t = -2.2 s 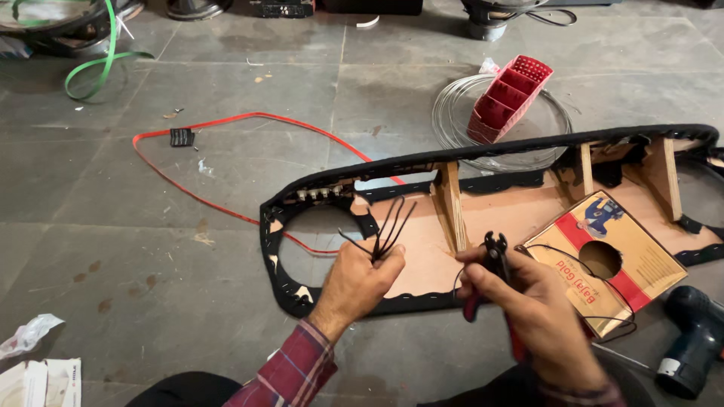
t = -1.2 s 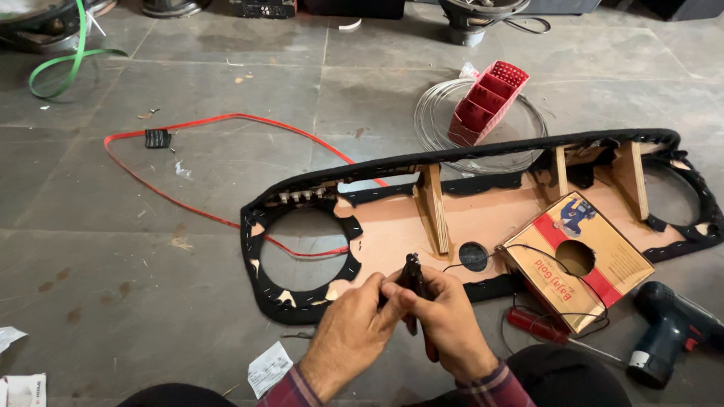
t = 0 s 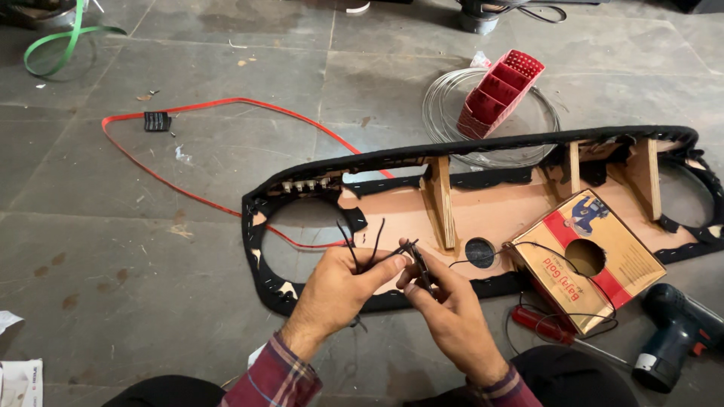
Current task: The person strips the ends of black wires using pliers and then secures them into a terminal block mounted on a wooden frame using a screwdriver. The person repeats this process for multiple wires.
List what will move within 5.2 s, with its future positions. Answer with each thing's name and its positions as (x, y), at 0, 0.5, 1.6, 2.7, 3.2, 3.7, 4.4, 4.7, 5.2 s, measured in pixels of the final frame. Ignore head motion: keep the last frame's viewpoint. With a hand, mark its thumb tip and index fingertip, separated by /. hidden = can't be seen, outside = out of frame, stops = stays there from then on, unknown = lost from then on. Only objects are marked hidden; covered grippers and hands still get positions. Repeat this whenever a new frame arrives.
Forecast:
red and blue handled pliers: (424, 277) (425, 278) (421, 282) (394, 275) (409, 269) (411, 265) (411, 266) (407, 282) (418, 263)
bunch of short black wires: (364, 267) (362, 267) (365, 270) (342, 254) (357, 252) (361, 256) (363, 256) (367, 264) (365, 256)
left hand: (398, 261)/(407, 261) (397, 266)/(403, 261) (401, 262)/(404, 253) (362, 237)/(363, 223) (385, 238)/(382, 229) (386, 240)/(392, 233) (389, 242)/(393, 235) (385, 239)/(381, 230) (393, 238)/(390, 224)
right hand: (408, 289)/(405, 246) (410, 289)/(405, 254) (402, 294)/(398, 260) (376, 281)/(370, 256) (392, 277)/(386, 251) (396, 275)/(392, 247) (399, 274)/(388, 254) (394, 277)/(388, 253) (401, 273)/(394, 244)

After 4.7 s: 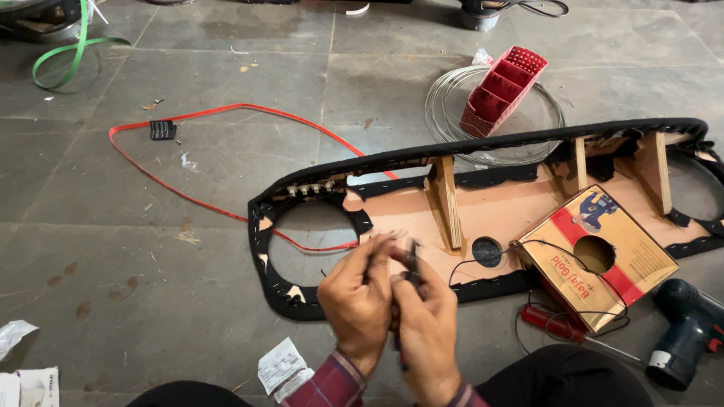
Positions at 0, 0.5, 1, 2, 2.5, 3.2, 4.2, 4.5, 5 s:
red and blue handled pliers: (409, 283) (416, 264) (421, 265) (423, 268) (430, 264) (431, 264) (426, 265) (422, 289) (437, 283)
bunch of short black wires: (369, 266) (366, 259) (373, 266) (360, 247) (378, 255) (378, 256) (381, 260) (374, 267) (356, 230)
left hand: (385, 240)/(381, 232) (394, 240)/(390, 226) (398, 245)/(396, 230) (382, 227)/(383, 217) (406, 247)/(404, 228) (405, 248)/(407, 230) (403, 244)/(402, 230) (392, 239)/(389, 229) (385, 232)/(390, 241)
right hand: (396, 278)/(390, 254) (403, 274)/(396, 245) (406, 276)/(398, 253) (413, 280)/(401, 254) (417, 276)/(406, 252) (420, 275)/(409, 256) (407, 270)/(399, 250) (404, 279)/(399, 261) (421, 272)/(414, 256)

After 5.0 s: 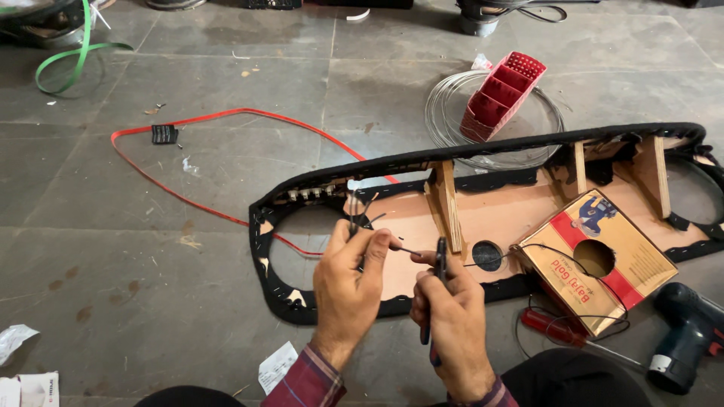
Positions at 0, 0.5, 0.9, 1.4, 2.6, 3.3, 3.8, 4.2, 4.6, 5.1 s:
red and blue handled pliers: (437, 283) (416, 276) (418, 271) (419, 273) (435, 324) stops
bunch of short black wires: (358, 232) (358, 237) (361, 237) (360, 237) (322, 267) (247, 240) (315, 252) (409, 293) stops
single short black wire: hidden hidden hidden hidden hidden hidden hidden (374, 238) (380, 255) (402, 265)
left hand: (386, 234)/(391, 243) (399, 245)/(392, 239) (403, 246)/(396, 240) (403, 251)/(397, 245) (289, 207)/(310, 217) (201, 196)/(227, 201) (319, 228)/(310, 210) (387, 242)/(378, 234) (383, 261)/(392, 255) (390, 275)/(392, 269)
right hand: (422, 274)/(414, 258) (401, 283)/(391, 259) (403, 281)/(394, 258) (405, 282)/(395, 258) (413, 287)/(396, 265) (426, 326)/(421, 321) (565, 237)/(600, 227) (513, 229)/(517, 227) (444, 251)/(451, 221) (421, 265)/(425, 263)

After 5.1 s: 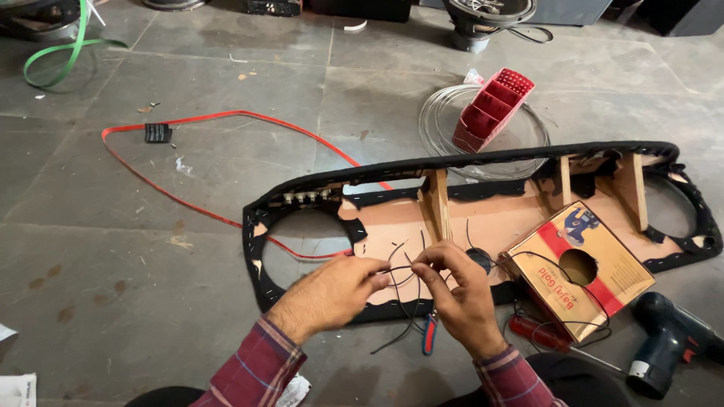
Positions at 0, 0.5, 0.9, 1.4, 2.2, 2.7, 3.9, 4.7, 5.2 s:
single short black wire: (396, 268) (393, 275) (396, 274) (340, 251) (341, 238) (342, 231) (351, 226) stops
left hand: (384, 277)/(386, 271) (395, 281)/(381, 276) (401, 280)/(397, 265) (345, 250)/(332, 245) (347, 240)/(340, 226) (344, 231)/(340, 228) (357, 228)/(363, 214) (347, 224)/(355, 213) (349, 231)/(358, 219)
right hand: (415, 268)/(419, 266) (412, 272)/(418, 270) (414, 272)/(419, 270) (358, 245)/(362, 241) (355, 234)/(361, 230) (360, 228)/(363, 226) (373, 219)/(376, 217) (379, 226)/(371, 217) (383, 229)/(377, 221)

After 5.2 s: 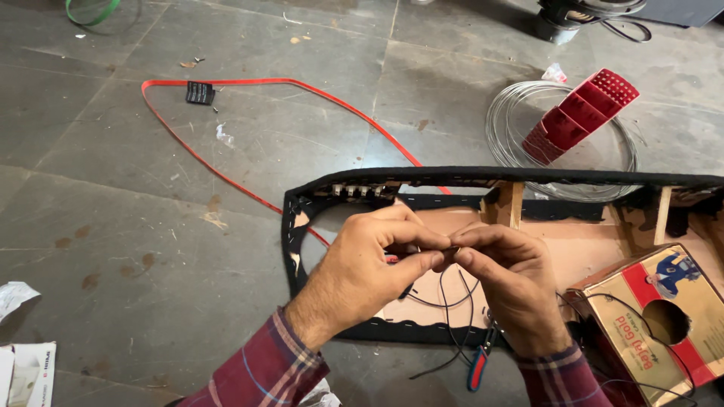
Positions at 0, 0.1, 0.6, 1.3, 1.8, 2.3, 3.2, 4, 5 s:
single short black wire: (434, 250) (436, 251) (437, 256) (436, 254) (438, 248) (404, 227) (388, 209) (401, 203) (411, 245)
red-handled screwdriver: (615, 394) (615, 394) (615, 394) (615, 394) (615, 394) (615, 394) (615, 394) outside (420, 293)
left hand: (434, 258)/(446, 244) (437, 259)/(446, 244) (445, 264)/(455, 249) (442, 264)/(456, 246) (450, 254)/(441, 247) (422, 234)/(414, 223) (391, 218)/(386, 205) (403, 206)/(393, 201) (421, 247)/(411, 236)
right hand: (465, 254)/(457, 242) (466, 255)/(460, 242) (471, 258)/(468, 247) (471, 256)/(467, 249) (479, 252)/(476, 242) (579, 273)/(569, 250) outside/(685, 398) outside (450, 318)/(441, 294)

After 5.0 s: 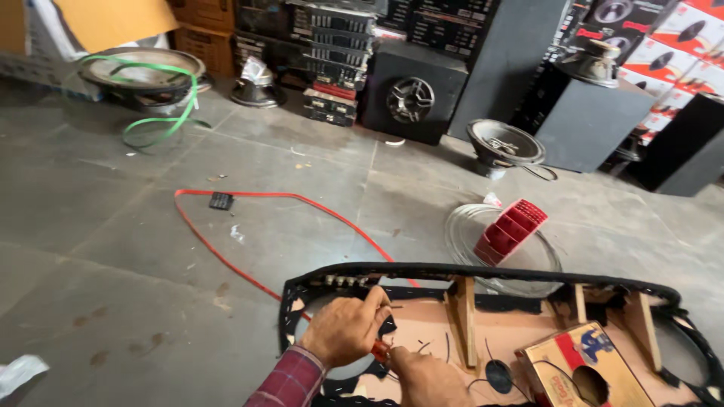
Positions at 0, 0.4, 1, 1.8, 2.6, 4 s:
single short black wire: (379, 309) (354, 251) (412, 299) (381, 315) (405, 316) hidden
red-handled screwdriver: (387, 355) (369, 288) (448, 350) (408, 367) (416, 367) (383, 333)
left hand: (387, 309)/(379, 302) (356, 259)/(357, 265) (414, 300)/(410, 299) (407, 316)/(394, 311) (413, 324)/(403, 317) (349, 294)/(345, 295)
right hand: (412, 378)/(404, 357) (555, 374)/(547, 358) (481, 361)/(473, 348) unknown

